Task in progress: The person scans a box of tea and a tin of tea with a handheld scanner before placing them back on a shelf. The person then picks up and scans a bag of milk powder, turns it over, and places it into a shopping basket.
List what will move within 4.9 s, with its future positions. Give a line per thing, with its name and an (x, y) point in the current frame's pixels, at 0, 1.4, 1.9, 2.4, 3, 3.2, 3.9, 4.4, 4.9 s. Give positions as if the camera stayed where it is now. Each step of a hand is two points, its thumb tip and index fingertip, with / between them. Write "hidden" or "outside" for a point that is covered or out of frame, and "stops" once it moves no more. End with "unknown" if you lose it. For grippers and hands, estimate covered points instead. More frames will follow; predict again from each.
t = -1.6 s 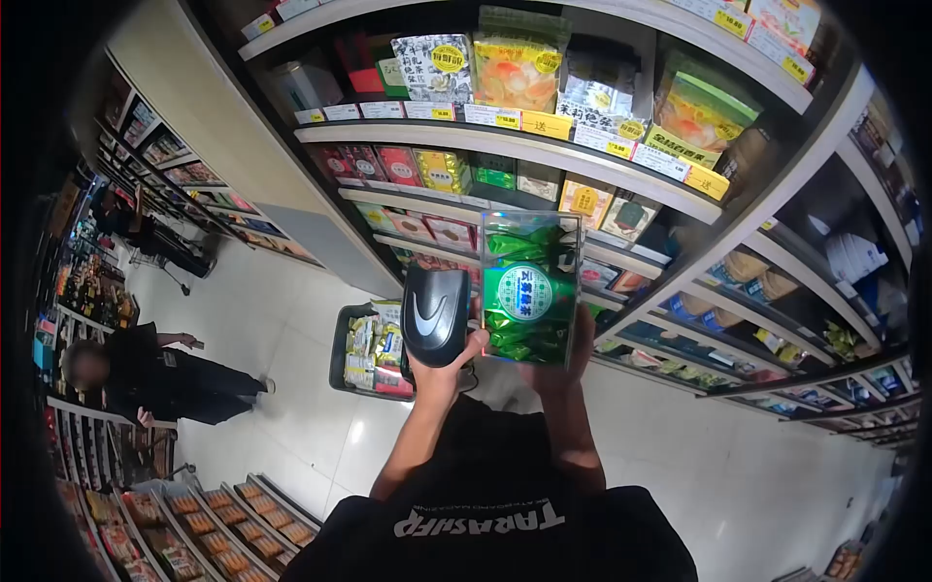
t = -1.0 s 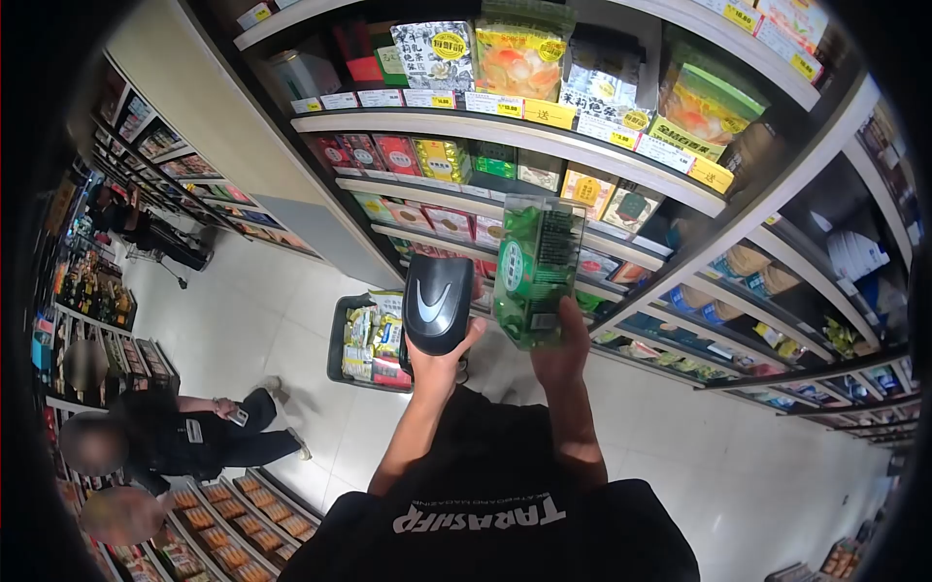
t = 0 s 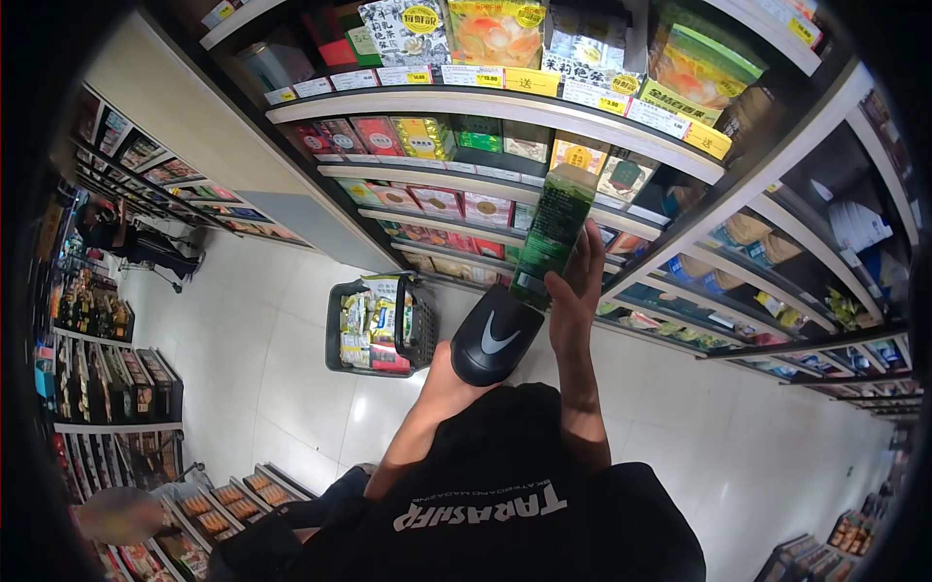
black handheld barcode scanner: (494, 336) (378, 269) (351, 232) (347, 231) (350, 231) (352, 235) (328, 284) (309, 359) (340, 387)
green tea box: (552, 237) (445, 231) (422, 219) (476, 151) (473, 145) stops
dark wheeled shopping basket: (377, 327) (377, 327) (377, 327) (377, 327) (377, 327) (377, 327) (377, 327) (357, 323) (371, 328)
left hand: (513, 375)/(500, 337) (413, 289)/(401, 260) (375, 248)/(375, 234) (369, 246)/(369, 235) (371, 250)/(368, 243) (373, 252)/(370, 246) (346, 297)/(342, 294) (324, 358)/(323, 360) (349, 381)/(348, 383)
right hand: (546, 277)/(589, 220) (470, 249)/(494, 208) (429, 244)/(440, 215) (482, 178)/(499, 150) (485, 154)/(502, 138) (482, 155)/(499, 139) (422, 237)/(418, 215) (367, 323)/(364, 313) (385, 359)/(385, 343)

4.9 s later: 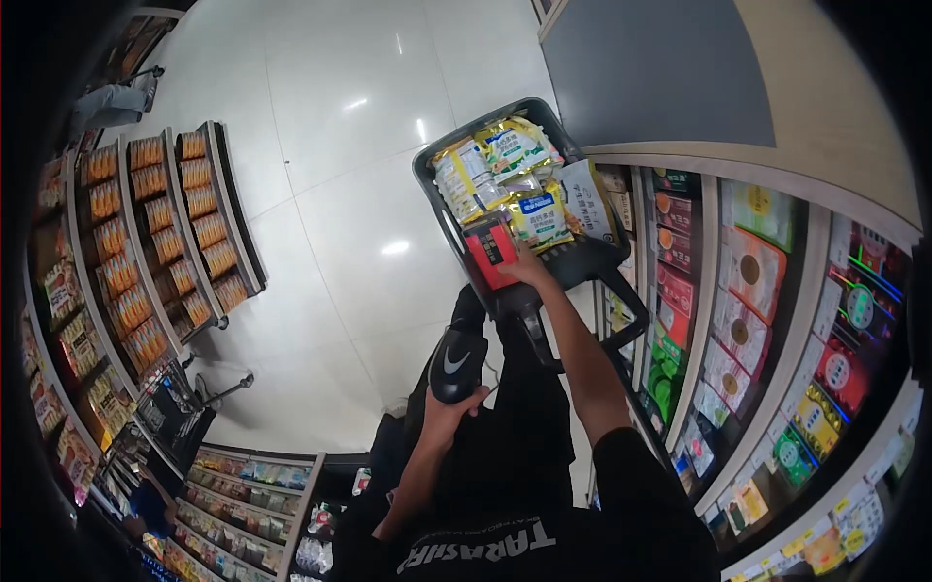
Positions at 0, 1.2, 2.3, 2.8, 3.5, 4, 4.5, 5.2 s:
black handheld barcode scanner: (457, 364) (460, 328) outside outside outside outside outside outside
red tea tin with black lid: (494, 252) (570, 322) outside outside outside stops
left hand: (487, 392)/(477, 381) (507, 364)/(493, 329) outside outside outside outside outside outside
right hand: (496, 270)/(510, 240) (588, 312)/(607, 276) outside outside outside outside outside outside

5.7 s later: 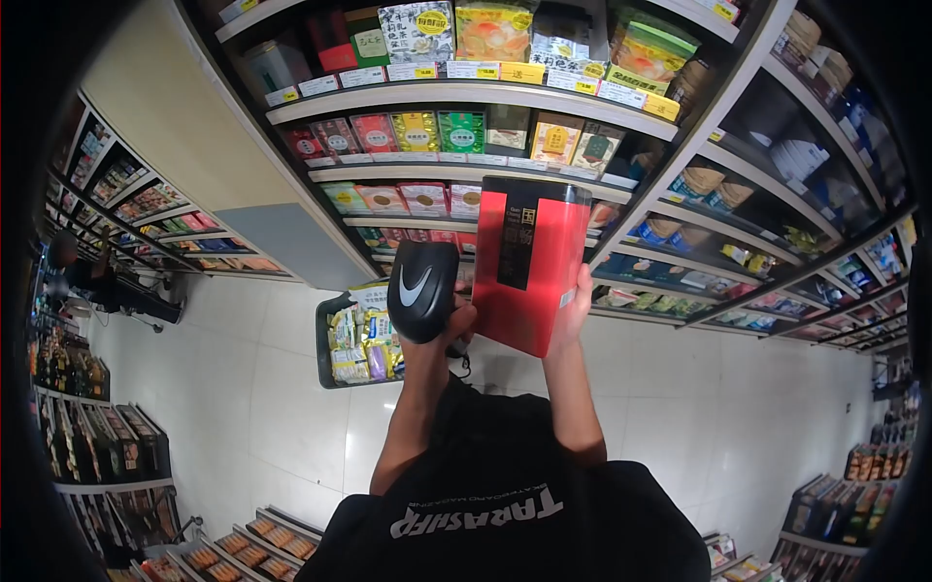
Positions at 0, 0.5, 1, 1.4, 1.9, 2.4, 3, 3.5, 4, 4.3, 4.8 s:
black handheld barcode scanner: (422, 290) (440, 294) (445, 296) (420, 291) (435, 295) (451, 362) (465, 373) (448, 362) (385, 328) (340, 310) (308, 276)
red tea tin with black lid: (529, 265) (541, 278) (540, 282) (528, 262) (519, 271) (537, 263) (542, 268) (529, 266) (449, 286) (429, 288) (376, 232)
left hand: (472, 315)/(455, 282) (488, 326)/(470, 287) (490, 334)/(474, 293) (469, 313)/(452, 279) (478, 318)/(465, 288) (483, 401)/(471, 374) (493, 411)/(480, 384) (479, 399)/(470, 370) (430, 342)/(407, 320) (370, 322)/(368, 308) (330, 277)/(335, 270)
right hand: (586, 264)/(542, 237) (548, 263)/(498, 245) (549, 265)/(506, 242) (581, 267)/(546, 247) (544, 277)/(554, 236) (552, 276)/(590, 240) (551, 282)/(603, 242) (536, 286)/(582, 238) (460, 307)/(508, 241) (464, 279)/(479, 226) (363, 223)/(386, 145)

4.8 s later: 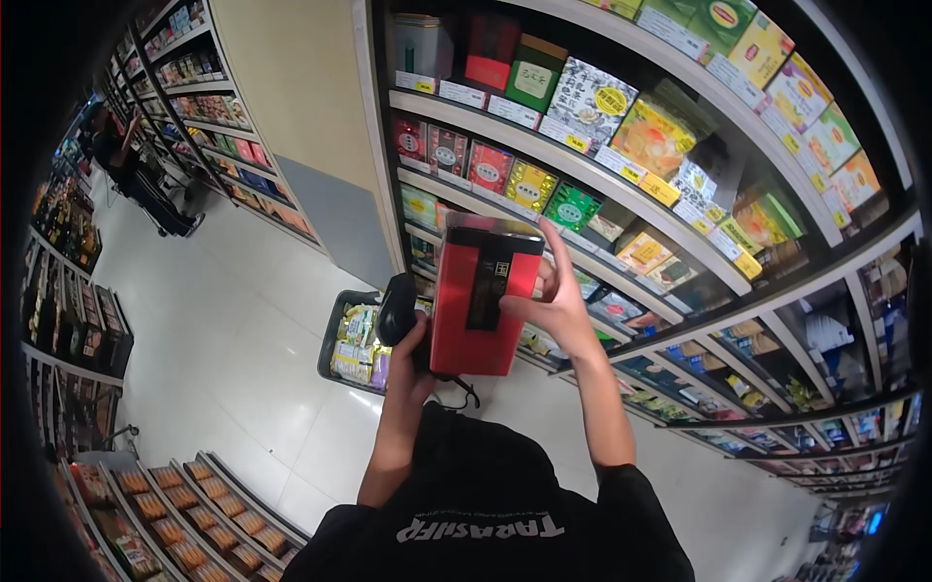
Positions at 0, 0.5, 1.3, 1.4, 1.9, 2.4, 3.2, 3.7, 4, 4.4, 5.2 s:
black handheld barcode scanner: (396, 308) (358, 283) (333, 266) (335, 266) (364, 281) (383, 303) (415, 324) (432, 344) (458, 358) (501, 386) (586, 459)
red tea tin with black lid: (485, 295) (480, 78) (475, 44) (475, 46) (467, 56) (476, 66) stops
dark wheeled shopping basket: (361, 343) (361, 343) (361, 343) (361, 343) (361, 343) (361, 343) (379, 333) (392, 338) (413, 345) (452, 357) (537, 411)
left hand: (422, 321)/(428, 314) (386, 296)/(383, 291) (357, 277)/(354, 274) (358, 276)/(355, 274) (384, 296)/(383, 295) (400, 323)/(394, 326) (429, 334)/(427, 335) (449, 345)/(444, 345) (478, 359)/(470, 358) (521, 388)/(512, 384) (601, 462)/(594, 458)
right hand: (505, 306)/(544, 224) (478, 63)/(524, 38) (467, 38)/(510, 31) (469, 41)/(504, 35) (467, 53)/(487, 38) (439, 231)/(441, 196) (438, 352)/(436, 346) (456, 343)/(450, 335) (476, 357)/(471, 349) (521, 392)/(519, 377) (604, 462)/(605, 447)

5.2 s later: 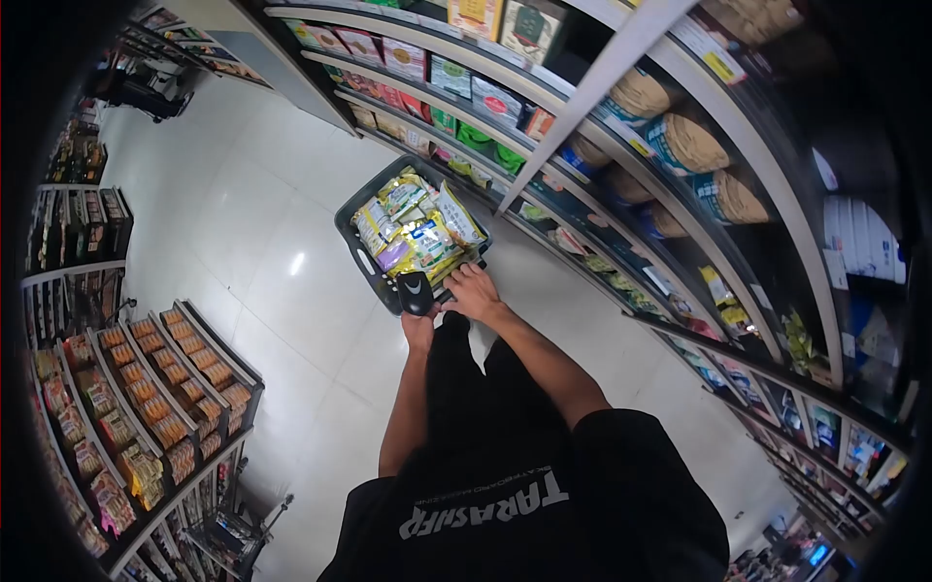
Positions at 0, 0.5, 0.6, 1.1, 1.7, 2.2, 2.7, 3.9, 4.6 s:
black handheld barcode scanner: (415, 292) (460, 356) (463, 368) (471, 417) (469, 431) (528, 438) (586, 444) (686, 442) (713, 445)
dark wheeled shopping basket: (412, 233) (461, 283) (463, 294) (489, 338) (521, 376) (565, 413) (599, 440) (678, 434) (698, 439)
left hand: (439, 303)/(431, 295) (477, 371)/(471, 365) (478, 386)/(471, 377) (467, 432)/(462, 415) (459, 443)/(461, 432) (515, 444)/(525, 430) (572, 452)/(585, 437) (677, 448)/(684, 440) (706, 452)/(710, 448)
right hand: (445, 306)/(449, 284) (486, 376)/(495, 353) (486, 389)/(497, 371) (470, 438)/(486, 431) (458, 450)/(464, 450) (503, 442)/(503, 447) (561, 453)/(557, 455) (668, 457)/(663, 457) (696, 459)/(693, 458)

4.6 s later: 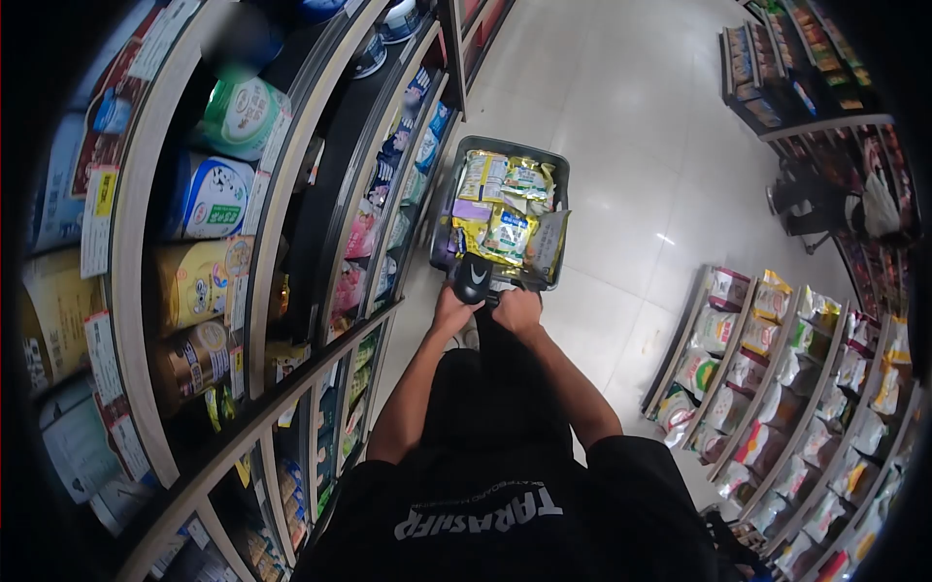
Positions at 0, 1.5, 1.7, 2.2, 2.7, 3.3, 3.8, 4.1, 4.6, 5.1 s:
black handheld barcode scanner: (472, 278) (489, 234) (489, 236) (411, 283) (325, 465) (345, 518) (358, 491) (384, 474) (400, 476) (406, 452)
dark wheeled shopping basket: (504, 211) (509, 180) (510, 179) (520, 184) stops
yellow Nestle milk powder bag: (507, 234) (515, 255) (514, 254) (520, 220) (426, 283) (386, 257) (408, 224) (413, 235) (411, 253) (423, 258)
left hand: (483, 302)/(477, 285) (484, 249)/(476, 226) (486, 249)/(471, 224) (443, 295)/(434, 276) (348, 474)/(343, 434) (355, 514)/(344, 485) (401, 478)/(368, 459) (429, 458)/(397, 442) (450, 460)/(412, 440) (472, 441)/(420, 420)
right hand: (503, 305)/(505, 305) (532, 204)/(532, 197) (529, 211)/(527, 204) (534, 190)/(538, 192) (384, 416)/(384, 413) (383, 506)/(365, 471) (421, 420)/(405, 399) (451, 381)/(431, 363) (487, 385)/(464, 373) (518, 383)/(496, 372)

